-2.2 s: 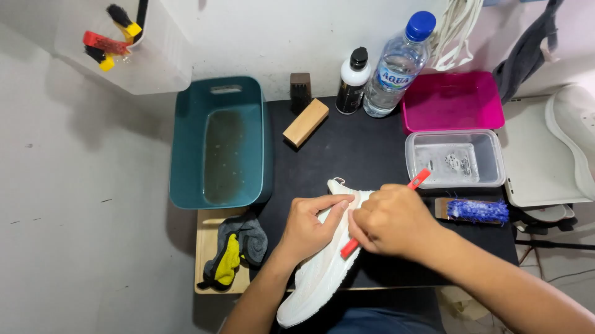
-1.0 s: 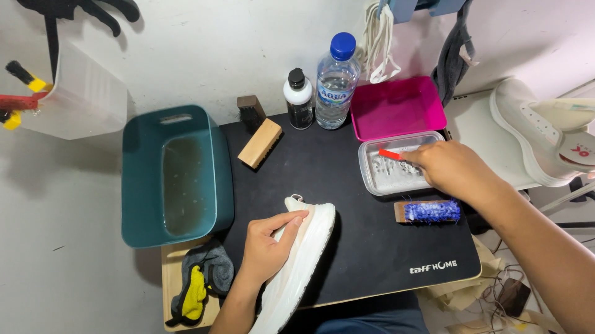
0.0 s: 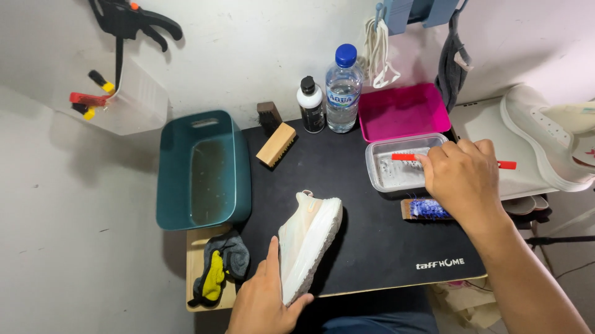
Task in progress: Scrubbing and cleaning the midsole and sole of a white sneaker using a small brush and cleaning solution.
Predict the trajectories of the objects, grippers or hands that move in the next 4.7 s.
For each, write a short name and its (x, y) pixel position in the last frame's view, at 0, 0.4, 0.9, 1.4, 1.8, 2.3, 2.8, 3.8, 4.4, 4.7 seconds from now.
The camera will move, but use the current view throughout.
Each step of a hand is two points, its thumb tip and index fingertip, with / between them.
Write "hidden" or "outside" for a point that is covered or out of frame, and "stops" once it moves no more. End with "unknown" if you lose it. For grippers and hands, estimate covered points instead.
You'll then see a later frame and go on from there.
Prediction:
white sneaker with pink heel panel: (307, 249) (288, 280) (285, 278) (283, 273) (284, 273) (284, 273) (284, 277) (287, 278) (276, 282) (273, 283)
small red brush: (454, 161) (444, 176) (411, 206) (356, 239) (356, 232) (351, 228) (340, 231) (468, 191) (372, 248) (343, 246)
left hand: (313, 297)/(273, 236) outside/(258, 285) (274, 314)/(255, 282) (270, 305)/(256, 278) (271, 305)/(256, 277) (273, 307)/(257, 278) (273, 308)/(257, 281) (273, 310)/(258, 283) (279, 315)/(254, 287) (277, 307)/(262, 280)
right hand: (419, 154)/(439, 167) (418, 166)/(433, 186) (391, 191)/(412, 217) (338, 231)/(357, 249) (338, 226)/(358, 242) (331, 226)/(351, 241) (320, 230)/(343, 242) (426, 184)/(459, 160) (349, 235)/(372, 261) (311, 244)/(335, 261)

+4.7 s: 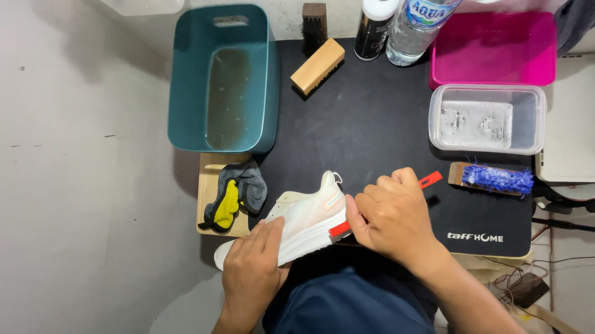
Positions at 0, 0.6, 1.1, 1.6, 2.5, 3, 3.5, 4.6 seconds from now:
small red brush: (386, 204) (383, 193) (379, 194) (383, 205) (396, 185) (389, 184) (385, 182) (387, 198)
left hand: (293, 250)/(281, 221) (294, 252)/(283, 224) (297, 250)/(282, 224) (296, 253)/(281, 225) (293, 252)/(282, 226) (300, 253)/(285, 225) (291, 256)/(284, 226) (283, 258)/(276, 224)
right hand: (348, 195)/(373, 219) (347, 189)/(372, 210) (341, 190)/(365, 210) (344, 195)/(363, 220) (363, 179)/(389, 202) (361, 179)/(386, 199) (357, 181)/(380, 198) (359, 193)/(381, 213)

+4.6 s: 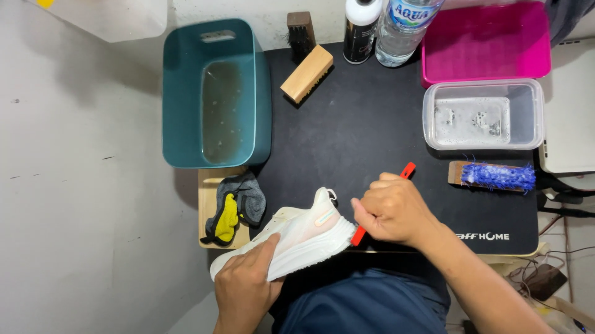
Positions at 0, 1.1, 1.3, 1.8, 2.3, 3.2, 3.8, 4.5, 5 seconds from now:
small red brush: (383, 204) (389, 201) (387, 205) (387, 206) (380, 205) (383, 196) (380, 194) (350, 214) (354, 219)
right hand: (354, 200)/(377, 219) (363, 193)/(387, 215) (362, 196)/(384, 218) (359, 199)/(383, 222) (353, 199)/(377, 219) (354, 195)/(382, 213) (354, 191)/(385, 205) (314, 218)/(344, 234) (319, 215)/(341, 238)

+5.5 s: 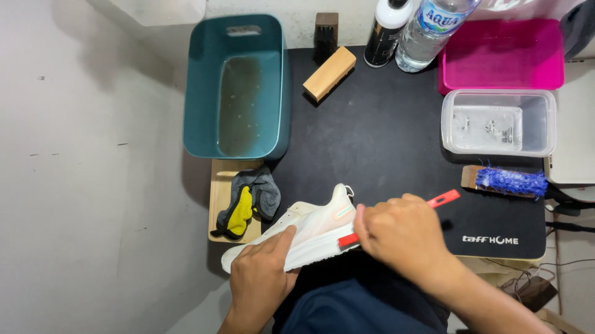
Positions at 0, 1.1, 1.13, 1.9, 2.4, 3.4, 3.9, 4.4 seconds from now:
small red brush: (399, 218) (412, 213) (408, 213) (419, 213) (427, 206) (409, 200) (374, 218) (412, 167)
right hand: (358, 210)/(379, 233) (374, 203)/(398, 229) (366, 207)/(389, 230) (386, 201)/(409, 229) (393, 193)/(412, 222) (378, 192)/(404, 215) (334, 217)/(362, 238) (382, 154)/(404, 178)

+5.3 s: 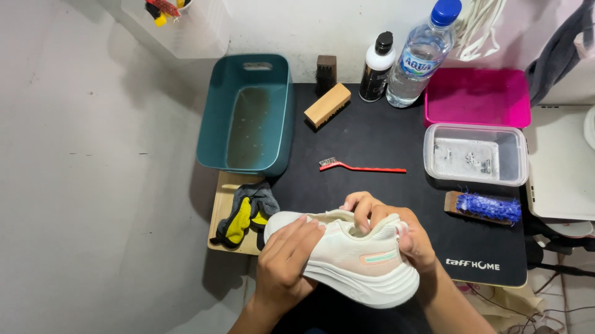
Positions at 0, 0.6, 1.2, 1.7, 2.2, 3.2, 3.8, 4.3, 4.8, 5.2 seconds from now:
white sneaker with pink heel panel: (346, 255) (375, 229) (361, 227) (348, 225) (334, 219) (340, 210) (345, 199) (340, 205) (344, 205) (344, 199)
grey and yellow cloth: (244, 215) (259, 215) (302, 219) (327, 247) (353, 255) (321, 234) (263, 220) (294, 214) (310, 234) (335, 233)
left hand: (327, 257)/(322, 230) (255, 223)/(252, 206) (316, 247)/(311, 224) (340, 286)/(344, 264) (427, 298)/(438, 272) (332, 276)/(325, 256) (252, 241)/(264, 227) (299, 225)/(295, 210) (320, 272)/(316, 243) (398, 275)/(405, 258)
right hand: (400, 236)/(379, 245) (416, 236)/(424, 231) (378, 228)/(401, 226) (365, 224)/(387, 229) (351, 215)/(380, 225) (353, 191)/(378, 204) (376, 167)/(391, 194) (368, 181)/(385, 197) (361, 185)/(384, 204) (360, 191)/(377, 211)

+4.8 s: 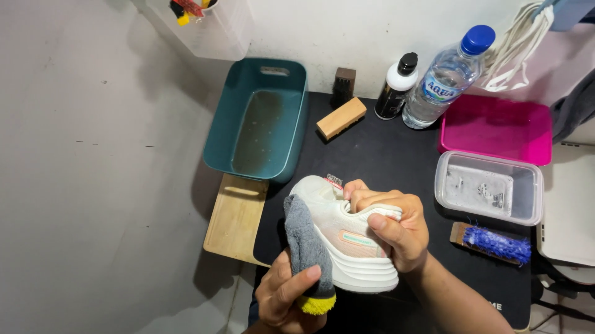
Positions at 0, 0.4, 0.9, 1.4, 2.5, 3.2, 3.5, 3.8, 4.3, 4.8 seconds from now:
white sneaker with pink heel panel: (349, 236) (349, 230) (351, 230) (344, 236) (338, 235) (321, 222) (322, 227) (346, 234) (341, 238) (356, 239)
grey and yellow cloth: (309, 254) (347, 266) (357, 278) (334, 276) (284, 226) (329, 259) (332, 271) (227, 267) (228, 217) (220, 220)
left hand: (316, 302)/(315, 270) (400, 320)/(409, 303) (416, 311)/(442, 317) (345, 313)/(348, 302) (300, 276)/(309, 239) (393, 290)/(390, 291) (346, 323)/(358, 322) (184, 284)/(191, 289) (228, 233)/(229, 218) (289, 248)/(277, 227)
right hand: (369, 219)/(390, 239) (367, 224)/(383, 245) (364, 230)/(384, 245) (361, 236)/(378, 250) (371, 212)/(380, 238) (352, 231)/(370, 246) (350, 246)/(369, 257) (386, 206)/(392, 235) (384, 209)/(388, 236) (417, 203)/(407, 226)

